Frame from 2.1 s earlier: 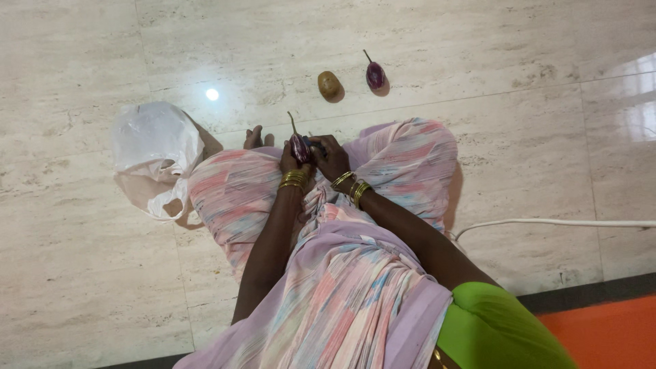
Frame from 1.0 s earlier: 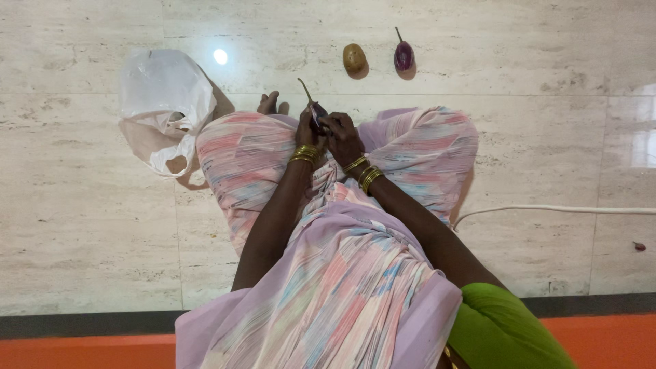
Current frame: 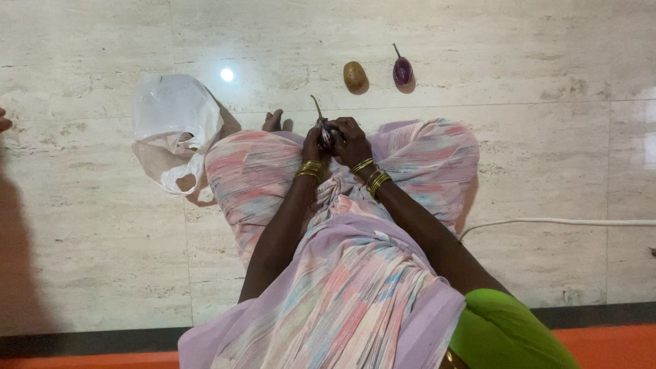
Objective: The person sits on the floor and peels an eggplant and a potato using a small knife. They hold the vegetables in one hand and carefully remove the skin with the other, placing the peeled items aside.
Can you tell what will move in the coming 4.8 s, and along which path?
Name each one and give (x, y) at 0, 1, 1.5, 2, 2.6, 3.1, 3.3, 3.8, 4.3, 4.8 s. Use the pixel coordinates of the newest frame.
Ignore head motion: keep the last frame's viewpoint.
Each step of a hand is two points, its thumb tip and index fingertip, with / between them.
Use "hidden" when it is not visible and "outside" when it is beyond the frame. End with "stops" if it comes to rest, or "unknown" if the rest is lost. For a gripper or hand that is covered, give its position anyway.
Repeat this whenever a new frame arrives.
small blue-handled knife: (330, 128) (336, 136) (329, 130) (328, 142) (331, 134) (330, 126) (332, 131) (329, 130) (327, 136) (331, 126)

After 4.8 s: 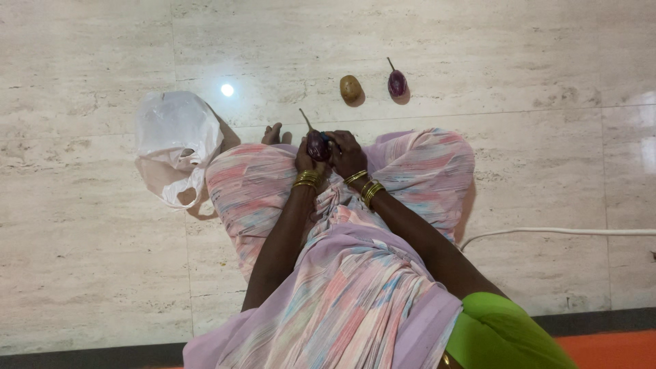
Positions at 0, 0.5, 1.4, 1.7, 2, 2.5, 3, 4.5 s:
purple eggplant with long stem: (317, 146) (316, 146) (318, 143) (315, 145) (319, 151) (317, 145) (338, 129) (423, 85)
small blue-handled knife: (328, 138) (322, 144) (328, 135) (328, 149) (327, 147) (337, 146) (353, 131) hidden
left hand: (304, 136)/(313, 134) (308, 136)/(314, 135) (306, 136)/(319, 135) (302, 139)/(311, 134) (317, 137)/(322, 137) (310, 139)/(321, 130) (317, 143)/(322, 136) (210, 151)/(193, 150)
right hand: (331, 143)/(328, 133) (327, 148)/(322, 136) (330, 141)/(327, 130) (328, 154)/(325, 143) (329, 152)/(327, 143) (321, 159)/(336, 137) (338, 134)/(345, 121) (421, 75)/(427, 69)

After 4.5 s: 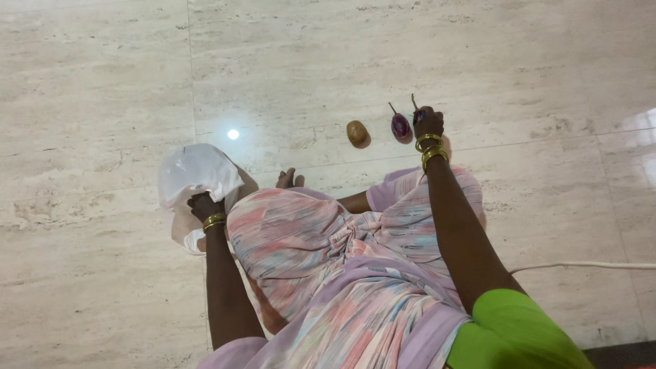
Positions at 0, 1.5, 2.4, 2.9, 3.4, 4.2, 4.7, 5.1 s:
purple eggplant with long stem: (420, 120) (420, 120) (414, 108) stops
brown potato: hidden (184, 218) (320, 163) (329, 171) (333, 174) (330, 168) stops
small blue-handled knife: hidden (417, 113) (349, 144) (338, 174) (341, 169) (341, 172) (343, 168) (337, 172)
left hand: (222, 191)/(206, 191) (175, 206)/(171, 207) (302, 156)/(320, 152) (311, 161)/(327, 160) (321, 161)/(337, 163) (317, 156)/(331, 158) (316, 158)/(332, 160) (318, 159)/(334, 165)
right hand: (417, 112)/(422, 105) (416, 111)/(420, 102) (345, 150)/(347, 142) (338, 178)/(335, 168) (342, 169)/(340, 161) (340, 175)/(339, 169) (340, 170)/(341, 164) (336, 175)/(334, 169)

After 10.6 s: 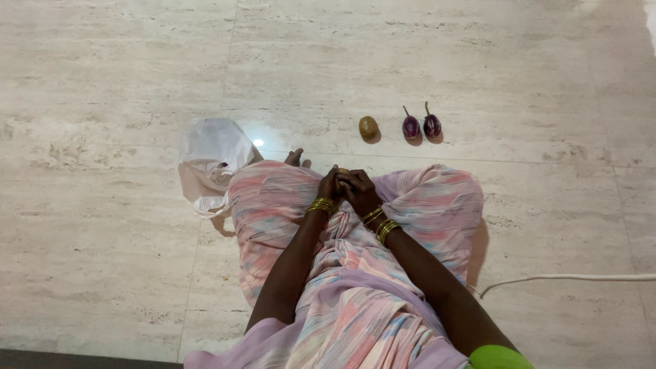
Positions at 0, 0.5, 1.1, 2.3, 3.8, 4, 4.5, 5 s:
brown potato: (342, 178) (336, 176) (335, 178) (333, 183) (330, 181) (333, 183) (332, 183) (337, 191)
left hand: (336, 164)/(344, 171) (328, 163)/(339, 162) (328, 162)/(336, 166) (326, 170)/(339, 172) (320, 169)/(331, 171) (323, 171)/(338, 173) (323, 168)/(336, 170) (333, 175)/(340, 175)

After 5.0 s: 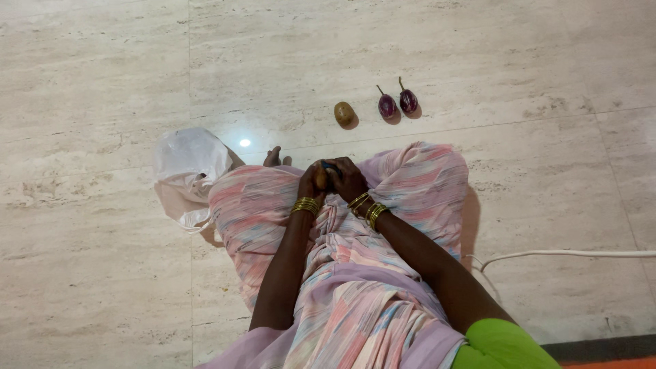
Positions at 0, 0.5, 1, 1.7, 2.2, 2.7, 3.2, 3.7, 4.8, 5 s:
small blue-handled knife: (328, 167) (321, 175) (318, 179) (320, 176) (324, 180) (327, 178) (324, 173) (320, 177) (322, 182) (319, 183)
left hand: (314, 163)/(322, 161) (308, 162)/(320, 163) (299, 162)/(314, 163) (303, 166)/(315, 164) (303, 166)/(314, 166) (305, 170)/(317, 169) (313, 169)/(321, 170) (309, 168)/(320, 165) (298, 169)/(314, 170) (307, 165)/(317, 168)
right hand: (330, 170)/(327, 161) (324, 179)/(319, 170) (319, 182)/(316, 173) (321, 182)/(316, 172) (323, 185)/(320, 176) (325, 180)/(324, 172) (324, 176)/(322, 166) (324, 185)/(318, 174) stops

